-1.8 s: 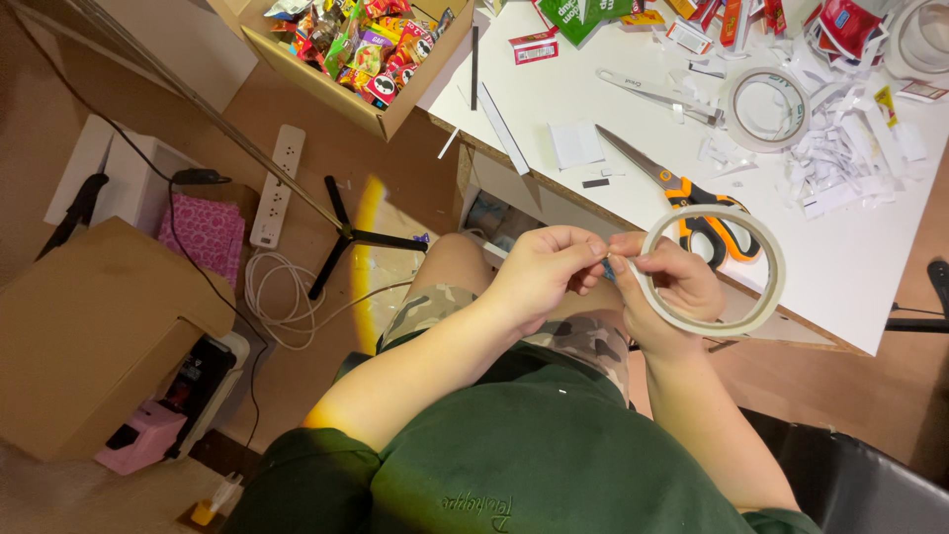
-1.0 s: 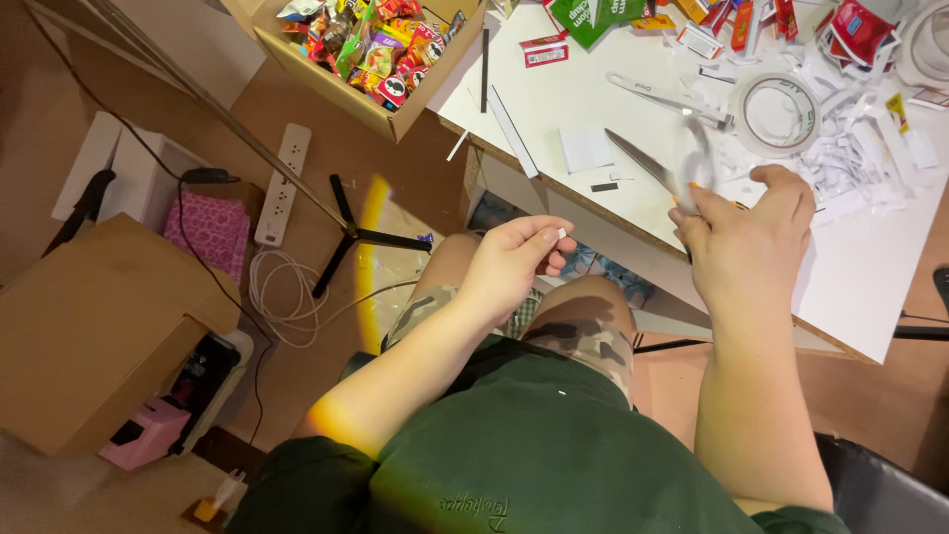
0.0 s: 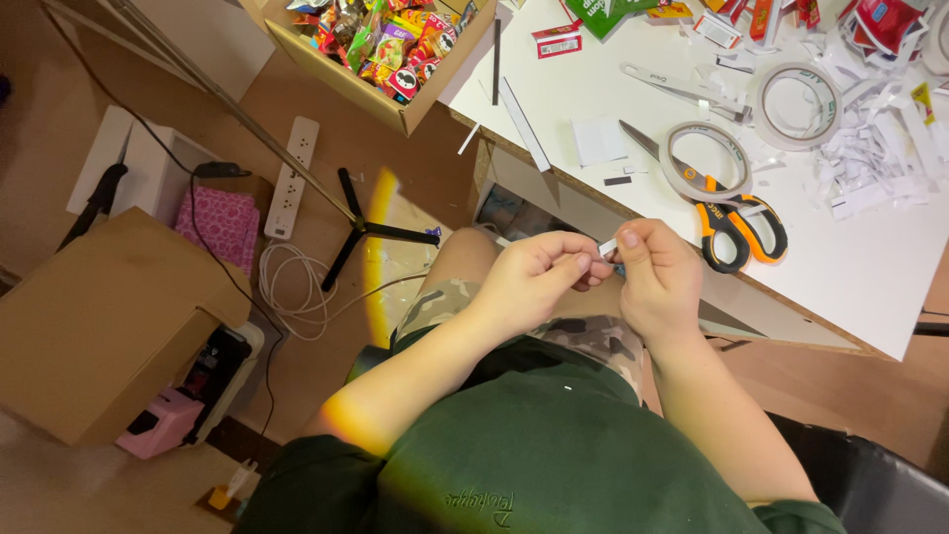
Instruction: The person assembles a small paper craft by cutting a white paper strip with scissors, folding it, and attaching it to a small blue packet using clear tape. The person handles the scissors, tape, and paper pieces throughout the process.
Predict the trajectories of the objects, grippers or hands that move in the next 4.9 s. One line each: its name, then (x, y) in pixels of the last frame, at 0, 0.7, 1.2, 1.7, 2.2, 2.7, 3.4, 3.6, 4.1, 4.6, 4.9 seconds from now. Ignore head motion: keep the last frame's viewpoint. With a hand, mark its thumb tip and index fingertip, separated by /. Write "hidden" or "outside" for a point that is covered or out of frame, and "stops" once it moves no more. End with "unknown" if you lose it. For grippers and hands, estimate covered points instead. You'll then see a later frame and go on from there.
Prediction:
short black magnetic strip: (605, 249) (594, 256) (595, 267) (596, 273) (596, 270) (601, 270) (615, 254) (630, 252) (632, 256) (669, 240) (685, 238)
small white and blue paper packet: (601, 141) (601, 141) (601, 141) (601, 141) (601, 141) (601, 141) (601, 141) (601, 141) (601, 141) (608, 144) (625, 157)
left hand: (587, 258)/(602, 257) (581, 255)/(589, 253) (583, 263)/(594, 263) (589, 272)/(595, 270) (590, 267)/(598, 266) (595, 267)/(601, 267) (600, 255)/(604, 260) (607, 257)/(614, 266) (616, 261)/(616, 249) (583, 161)/(566, 164) (593, 156)/(587, 156)
right hand: (632, 227)/(615, 251) (602, 238)/(627, 219) (602, 264)/(604, 261) (602, 267)/(601, 273) (606, 267)/(602, 269) (610, 262)/(610, 267) (824, 207)/(825, 191) (812, 204)/(778, 196) (643, 250)/(642, 250) (687, 238)/(688, 241) (705, 235)/(706, 239)

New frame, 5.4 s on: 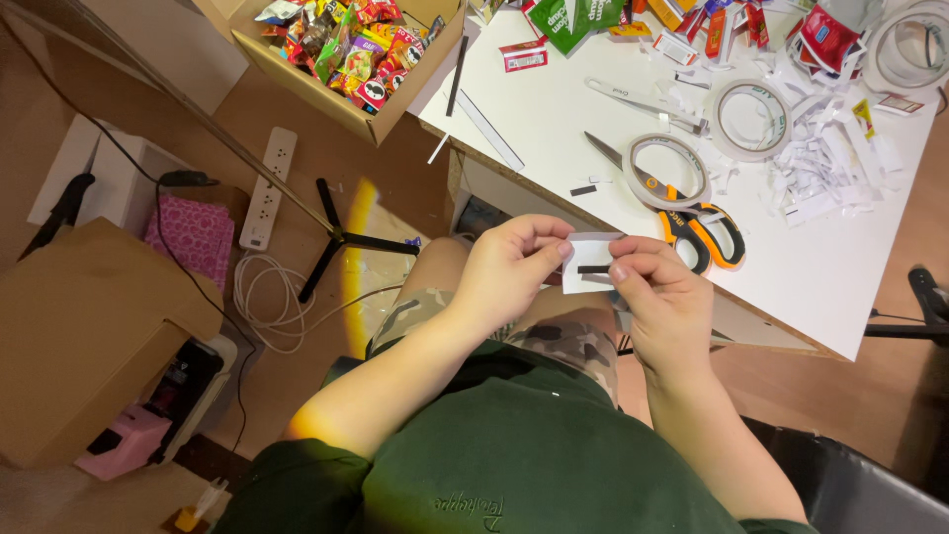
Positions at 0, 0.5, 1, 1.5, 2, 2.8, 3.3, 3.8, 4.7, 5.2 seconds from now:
short black magnetic strip: (595, 268) (591, 272) (590, 273) (586, 270) (583, 278) (588, 278) (593, 294) (579, 266) hidden hidden
small white and blue paper packet: (592, 263) (592, 275) (591, 275) (585, 274) (583, 284) (582, 285) (593, 293) (582, 270) (556, 264) (560, 264)
left hand: (566, 245)/(567, 232) (565, 259)/(567, 244) (574, 278)/(571, 250) (564, 273)/(561, 244) (563, 281)/(566, 256) (568, 277)/(568, 288) (560, 296)/(559, 309) (553, 288)/(558, 300) (555, 291)/(556, 294) (557, 296)/(556, 299)
right hand: (611, 267)/(613, 272) (607, 269)/(610, 270) (609, 269)/(614, 270) (622, 265)/(622, 249) (588, 276)/(628, 237) (578, 281)/(623, 241) (592, 287)/(613, 240) (573, 287)/(598, 228) (566, 297)/(566, 293) (572, 293)/(569, 299)

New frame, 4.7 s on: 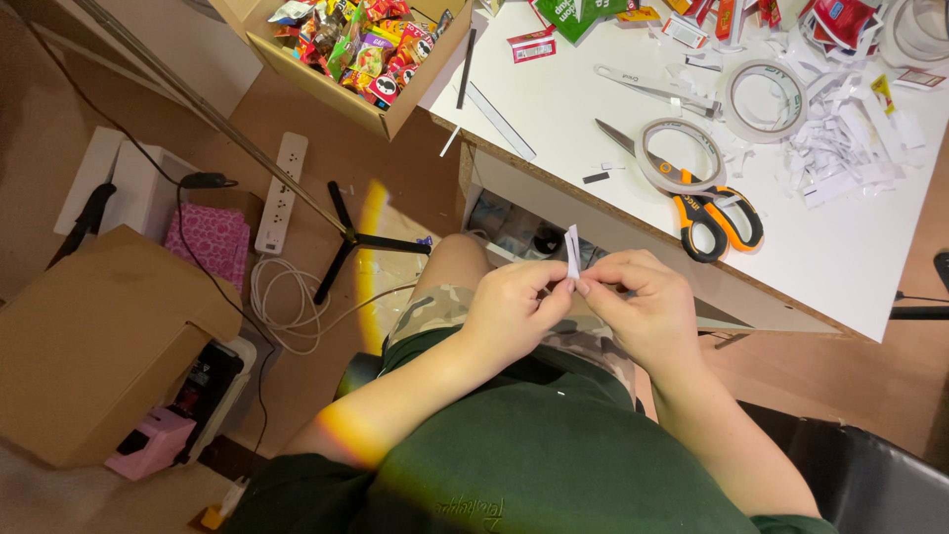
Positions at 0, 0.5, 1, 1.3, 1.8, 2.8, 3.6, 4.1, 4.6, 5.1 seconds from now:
small white and blue paper packet: (572, 252) (576, 252) (590, 247) (577, 244) (586, 262) (582, 259) (584, 264) (584, 265) (579, 271) (576, 277)
left hand: (572, 278)/(573, 282) (574, 284)/(572, 288) (565, 275)/(570, 278) (548, 259)/(553, 270) (554, 256)/(553, 269) (575, 274)/(572, 248) (563, 272)/(569, 264) (563, 272)/(572, 273) (553, 264)/(557, 263) (547, 266)/(553, 268)
right hand: (582, 286)/(583, 281) (588, 281)/(585, 287) (615, 269)/(614, 274) (774, 216)/(781, 191) (609, 281)/(611, 259) (580, 282)/(591, 269) (578, 281)/(586, 275) (578, 280)/(585, 277) (563, 298)/(609, 220) (584, 287)/(621, 229)

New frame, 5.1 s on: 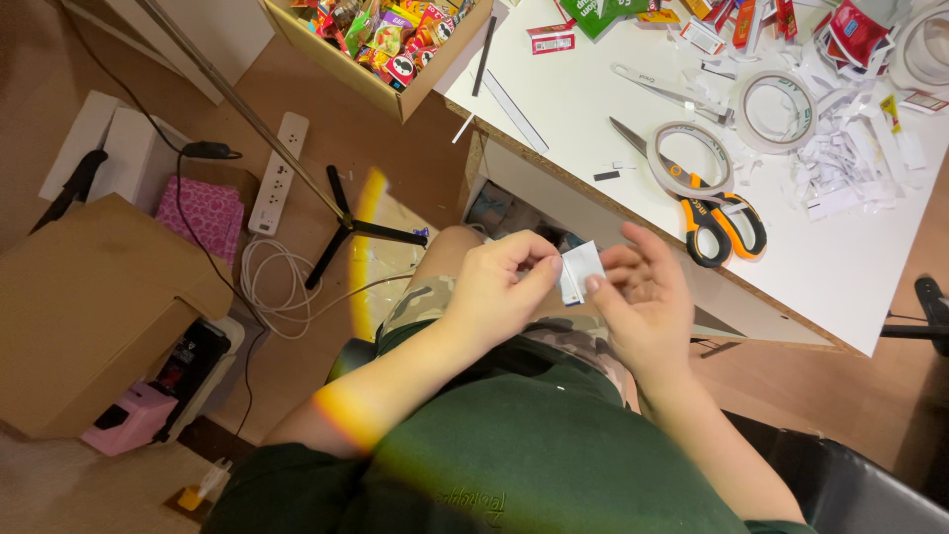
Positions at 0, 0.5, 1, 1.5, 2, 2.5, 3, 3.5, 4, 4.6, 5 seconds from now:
left hand: (554, 259)/(560, 261) (570, 266)/(575, 272) (572, 276)/(577, 285) (574, 281)/(579, 281) (577, 272)/(580, 273) (551, 234)/(558, 239) (564, 244)/(566, 232) (571, 259)/(575, 234) (578, 266)/(585, 243) (585, 280)/(590, 256) (587, 280)/(594, 259)
right hand: (588, 284)/(629, 227) (581, 276)/(583, 273) (585, 280)/(586, 283) (588, 280)/(589, 282) (599, 277)/(598, 281) (815, 199)/(802, 192) (671, 236)/(666, 223) (607, 278)/(603, 262) (611, 274)/(610, 263) (616, 270)/(617, 266) (616, 263)/(619, 268)

